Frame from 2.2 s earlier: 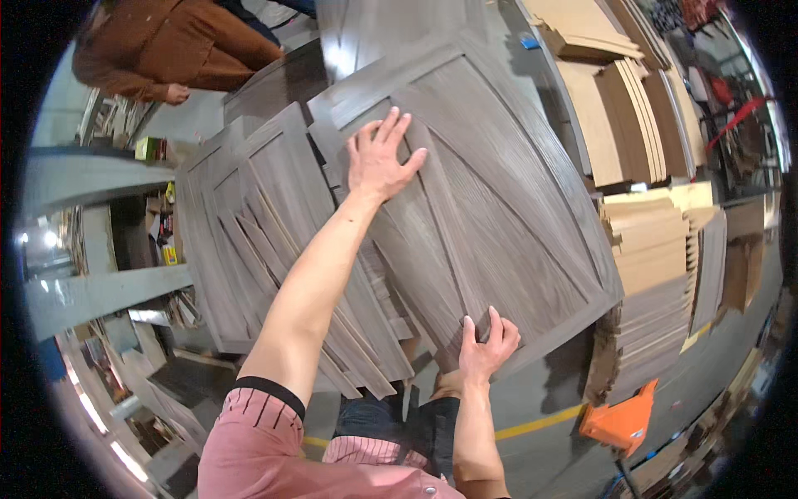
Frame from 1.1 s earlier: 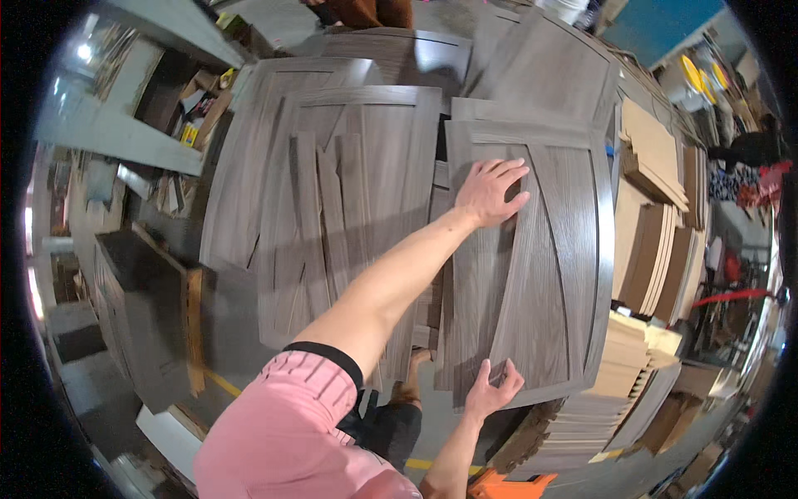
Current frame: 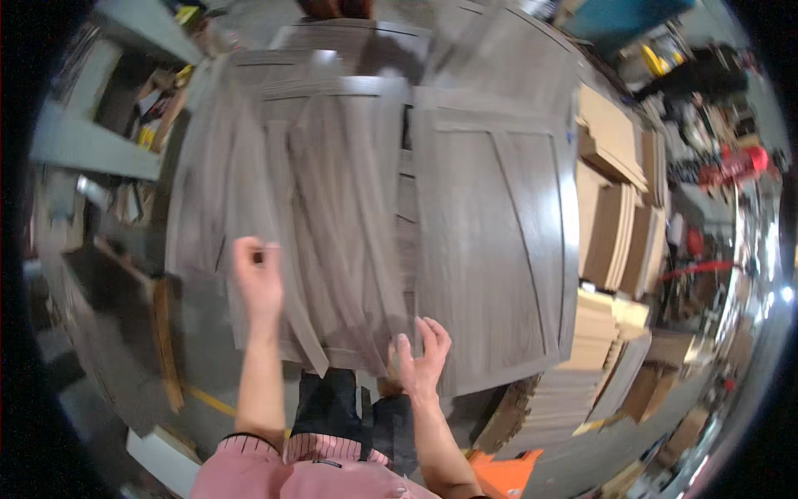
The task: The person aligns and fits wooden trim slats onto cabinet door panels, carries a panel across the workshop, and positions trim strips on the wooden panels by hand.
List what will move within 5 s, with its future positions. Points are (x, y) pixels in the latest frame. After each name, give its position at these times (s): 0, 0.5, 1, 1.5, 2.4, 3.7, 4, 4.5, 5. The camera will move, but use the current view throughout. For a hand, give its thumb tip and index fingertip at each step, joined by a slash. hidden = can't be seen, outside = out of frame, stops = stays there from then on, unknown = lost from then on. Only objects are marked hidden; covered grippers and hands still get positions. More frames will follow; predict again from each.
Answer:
grey wood-grain trim slat: (355, 249) (476, 264) (478, 254) (472, 267) (471, 265) (483, 259) (484, 259) (461, 265) (457, 273)
left hand: (272, 244)/(263, 248) (472, 250)/(477, 210) (481, 191)/(485, 157) (476, 174)/(482, 141) (476, 169)/(483, 138) (488, 194)/(494, 154) (487, 195)/(492, 152) (469, 183)/(486, 147) (489, 197)/(500, 157)
right hand: (404, 338)/(422, 321) (443, 355)/(474, 342) (454, 328)/(482, 318) (457, 319)/(483, 314) (451, 330)/(472, 322) (420, 393)/(452, 366) (418, 393)/(446, 366) (409, 383)/(435, 357) (416, 387)/(442, 362)

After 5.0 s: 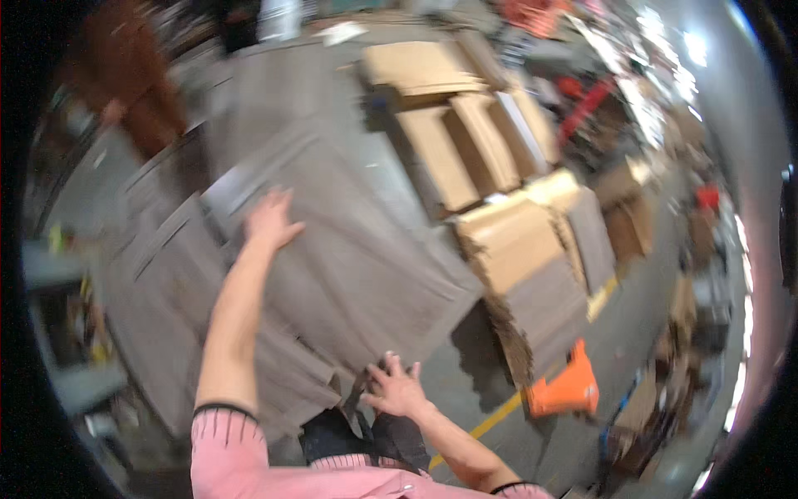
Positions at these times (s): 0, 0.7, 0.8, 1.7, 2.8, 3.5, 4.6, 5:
grey wood-grain trim slat: (318, 299) (332, 282) (331, 283) stops
left hand: (299, 227)/(286, 191) (298, 234)/(281, 193) (297, 235)/(281, 193) (300, 235)/(284, 195) (300, 239)/(287, 191) (299, 246)/(292, 211) (324, 396)/(310, 389) (288, 362)/(263, 366)
right hand: (367, 397)/(374, 365) (380, 406)/(378, 374) (381, 406)/(378, 375) (384, 408)/(382, 377) (384, 408)/(383, 377) (382, 408)/(377, 377) (380, 392)/(378, 362) (382, 377)/(382, 351)

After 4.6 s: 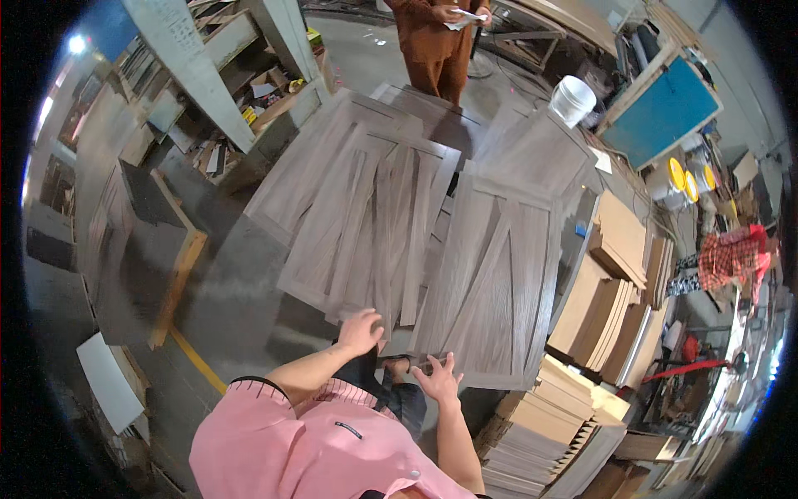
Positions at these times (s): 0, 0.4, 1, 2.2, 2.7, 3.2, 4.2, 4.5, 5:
grey wood-grain trim slat: (352, 237) (352, 237) (353, 232) (451, 250) (487, 361) (487, 347) (477, 338) (431, 273) (385, 237)
grey wood-grain trim slat: hidden hidden hidden (346, 232) (351, 230) (385, 223) (398, 232) (357, 233) (349, 233)
left hand: (382, 330)/(378, 317) (392, 290)/(372, 272) (357, 279)/(343, 265) (404, 336)/(407, 303) (357, 273)/(341, 253) (397, 271)/(382, 256) (393, 277)/(378, 260) (352, 277)/(337, 260) (348, 280)/(329, 261)
right hand: (413, 369)/(431, 357) (424, 365)/(441, 355) (429, 361)/(446, 354) (416, 296)/(427, 299) (459, 385)/(462, 384) (446, 384)/(450, 384) (433, 383)/(436, 384) (406, 334)/(435, 330) (379, 294)/(406, 284)

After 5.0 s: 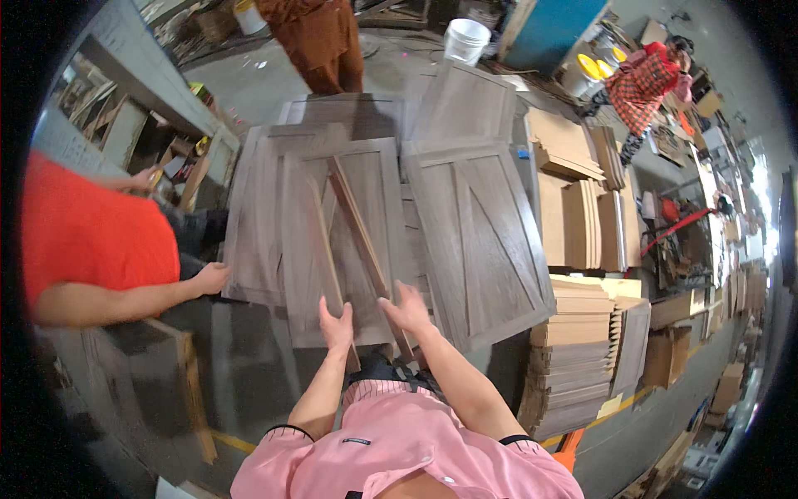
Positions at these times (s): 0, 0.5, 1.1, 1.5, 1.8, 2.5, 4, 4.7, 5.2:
grey wood-grain trim slat: (503, 233) (503, 233) (503, 233) (503, 233) (503, 233) (503, 233) (496, 217) (490, 219) (400, 241)
grey wood-grain trim slat: (368, 249) (349, 250) stops
grey wood-grain trim slat: hidden (360, 235) (360, 235) (360, 250) (364, 246) (359, 252) (363, 236) stops
left hand: (349, 304)/(322, 296) (350, 302)/(324, 296) (385, 295)/(356, 281) (383, 289)/(355, 275) (388, 290)/(358, 273) (367, 287)/(357, 279) (374, 295)/(358, 283) (413, 269)/(389, 260) (406, 292)/(393, 280)
right hand: (383, 301)/(401, 279) (412, 344)/(422, 331) (419, 344)/(427, 334) (420, 345)/(427, 337) (424, 343)/(431, 333) (423, 338)/(428, 329) (506, 276)/(523, 263) (511, 271)/(515, 272) (421, 291)/(424, 275)

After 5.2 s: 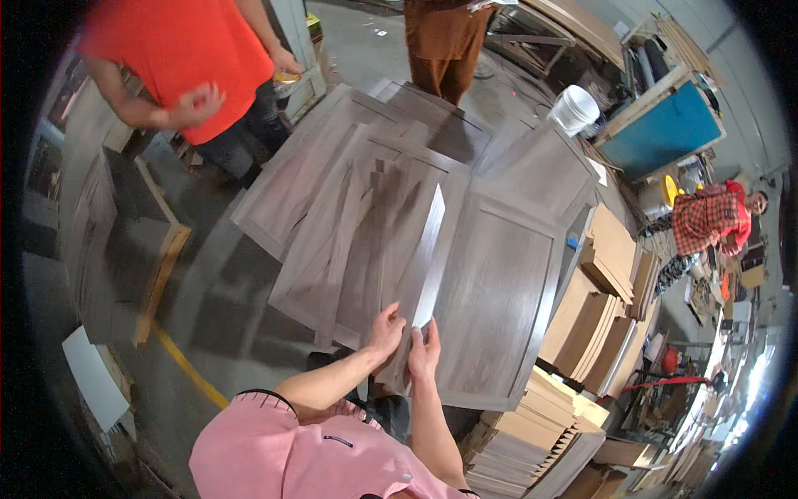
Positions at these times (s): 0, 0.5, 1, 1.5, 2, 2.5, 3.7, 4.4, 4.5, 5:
grey wood-grain trim slat: (426, 274) (301, 244) (285, 198) stops
grey wood-grain trim slat: (394, 247) (394, 247) (398, 248) (396, 251) (446, 313) (488, 306) (498, 304) (506, 307) (507, 307) (512, 305)
left hand: (402, 321)/(398, 303) (303, 255)/(294, 246) (301, 243)/(297, 232) (378, 296)/(377, 279) (433, 309)/(454, 287) (499, 279)/(525, 271) (496, 282)/(516, 257) (505, 285)/(523, 258) (505, 284)/(523, 256) (502, 289)/(512, 268)
right hand: (417, 329)/(428, 315) (371, 319)/(382, 302) (375, 329)/(394, 314) (391, 324)/(400, 320) (449, 369)/(471, 363) (488, 361)/(505, 359) (489, 367)/(508, 362) (492, 368)/(509, 363) (492, 367)/(510, 362) (494, 374)/(510, 367)

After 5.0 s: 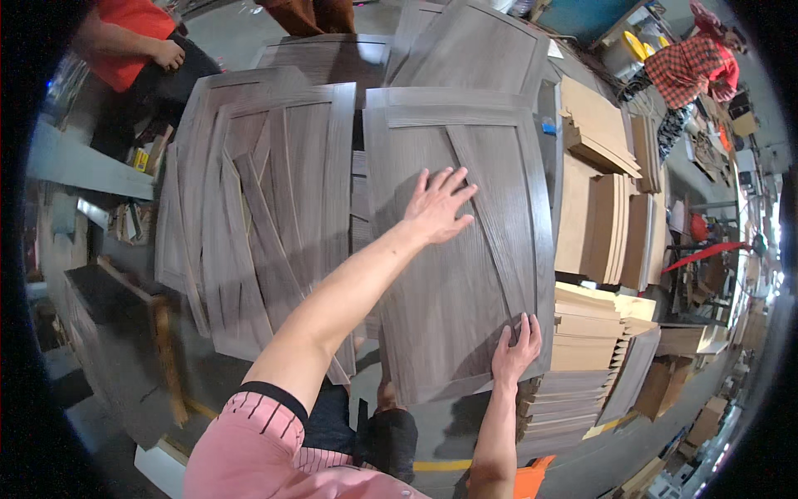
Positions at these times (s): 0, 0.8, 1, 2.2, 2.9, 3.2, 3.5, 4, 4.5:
grey wood-grain trim slat: (496, 231) (502, 247) (509, 245) (497, 256) (498, 235) (491, 218) (496, 224) stops
left hand: (469, 218)/(473, 184) (444, 149)/(443, 123) (446, 142)/(446, 112) (454, 182)/(470, 143) (462, 183)/(468, 147) (462, 179)/(461, 140) (465, 175)/(462, 146) (472, 182)/(467, 154) (263, 263)/(237, 246)
right hand: (508, 330)/(525, 315) (506, 352)/(529, 337) (506, 351)/(530, 338) (497, 312)/(520, 301) (502, 319)/(524, 306) (502, 317)/(519, 304) (483, 340)/(515, 325) (489, 345)/(520, 330) (430, 350)/(451, 326)

